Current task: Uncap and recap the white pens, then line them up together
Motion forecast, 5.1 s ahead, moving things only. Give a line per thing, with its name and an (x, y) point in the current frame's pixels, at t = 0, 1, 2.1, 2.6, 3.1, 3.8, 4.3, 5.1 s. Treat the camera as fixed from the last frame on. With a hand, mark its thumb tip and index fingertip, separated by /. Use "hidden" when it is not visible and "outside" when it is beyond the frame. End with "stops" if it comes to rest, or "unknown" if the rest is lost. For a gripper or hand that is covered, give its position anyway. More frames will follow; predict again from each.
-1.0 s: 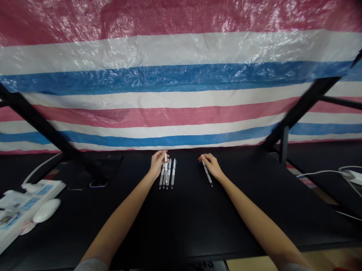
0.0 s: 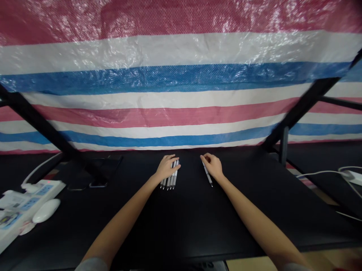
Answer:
white pen with gray grip: (207, 172) (204, 172) (194, 158) (189, 160) (188, 159) (186, 157) stops
left hand: (180, 165)/(180, 159) (181, 162)/(179, 158) (179, 160)/(179, 159) (179, 159)/(180, 154) (176, 156)/(177, 157) (172, 154)/(173, 156) (172, 154)/(172, 164) (171, 154)/(171, 160)
right hand: (201, 155)/(202, 161) (198, 166)/(201, 165) (198, 161)/(193, 155) (195, 162)/(190, 158) (196, 161)/(192, 157) (199, 158)/(195, 157) stops

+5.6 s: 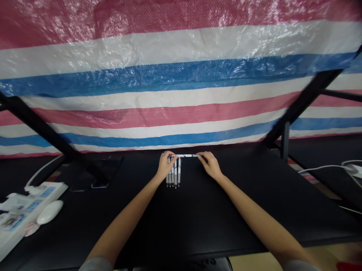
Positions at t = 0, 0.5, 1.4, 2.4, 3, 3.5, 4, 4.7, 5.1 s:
left hand: (176, 155)/(174, 156) (175, 155)/(173, 155) (174, 155)/(173, 164) (172, 154)/(169, 165) (171, 154)/(168, 164) (171, 154)/(168, 165) (172, 154)/(169, 165) (174, 155)/(171, 165) (176, 156)/(174, 165)
right hand: (200, 156)/(196, 155) (199, 157)/(195, 156) (197, 160)/(194, 159) (200, 158)/(198, 156) (208, 154)/(205, 156) (207, 154)/(205, 158) (206, 155)/(204, 158) (195, 161)/(194, 162) (195, 161)/(193, 161)

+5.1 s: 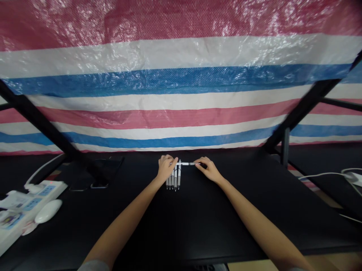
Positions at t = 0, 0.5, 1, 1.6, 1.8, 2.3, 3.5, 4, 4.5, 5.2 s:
white pen with gray grip: (184, 163) (185, 163) (186, 164) (184, 161) (185, 162) (183, 161) (186, 164) (175, 164) (172, 166) (170, 164)
left hand: (176, 158)/(175, 167) (179, 161)/(177, 165) (180, 162)/(178, 164) (178, 160)/(176, 161) (179, 162)/(177, 162) (178, 161)/(176, 161) (180, 165)/(179, 164) (172, 155)/(168, 149) (171, 156)/(171, 150) (169, 154)/(168, 149)
right hand: (195, 163)/(193, 164) (198, 160)/(198, 167) (200, 158)/(199, 170) (197, 161)/(197, 164) (199, 159)/(199, 170) (197, 162)/(196, 163) (198, 159)/(204, 169) (200, 157)/(199, 167) stops

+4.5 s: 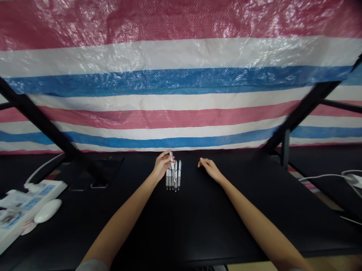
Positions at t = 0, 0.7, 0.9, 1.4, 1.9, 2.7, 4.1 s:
left hand: (172, 156)/(171, 150) (169, 154)/(168, 149) (170, 155)/(169, 150) (169, 154)/(168, 148) (171, 155)/(168, 151) (170, 154)/(168, 151) (170, 165)/(170, 162)

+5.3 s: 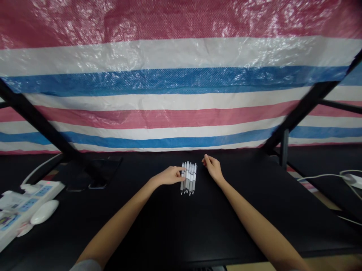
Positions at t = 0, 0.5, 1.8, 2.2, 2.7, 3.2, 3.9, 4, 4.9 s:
white pen with gray grip: (187, 175) (199, 175) stops
white pen with gray grip: (191, 179) (203, 177) stops
white pen with gray grip: (183, 178) (195, 178) stops
white pen with gray grip: (185, 178) (197, 177) stops
white pen with gray grip: (189, 178) (201, 177) stops
white pen with gray grip: (194, 178) (206, 176) stops
left hand: (185, 179)/(189, 171) (196, 179)/(195, 169) (170, 162)/(171, 162) stops

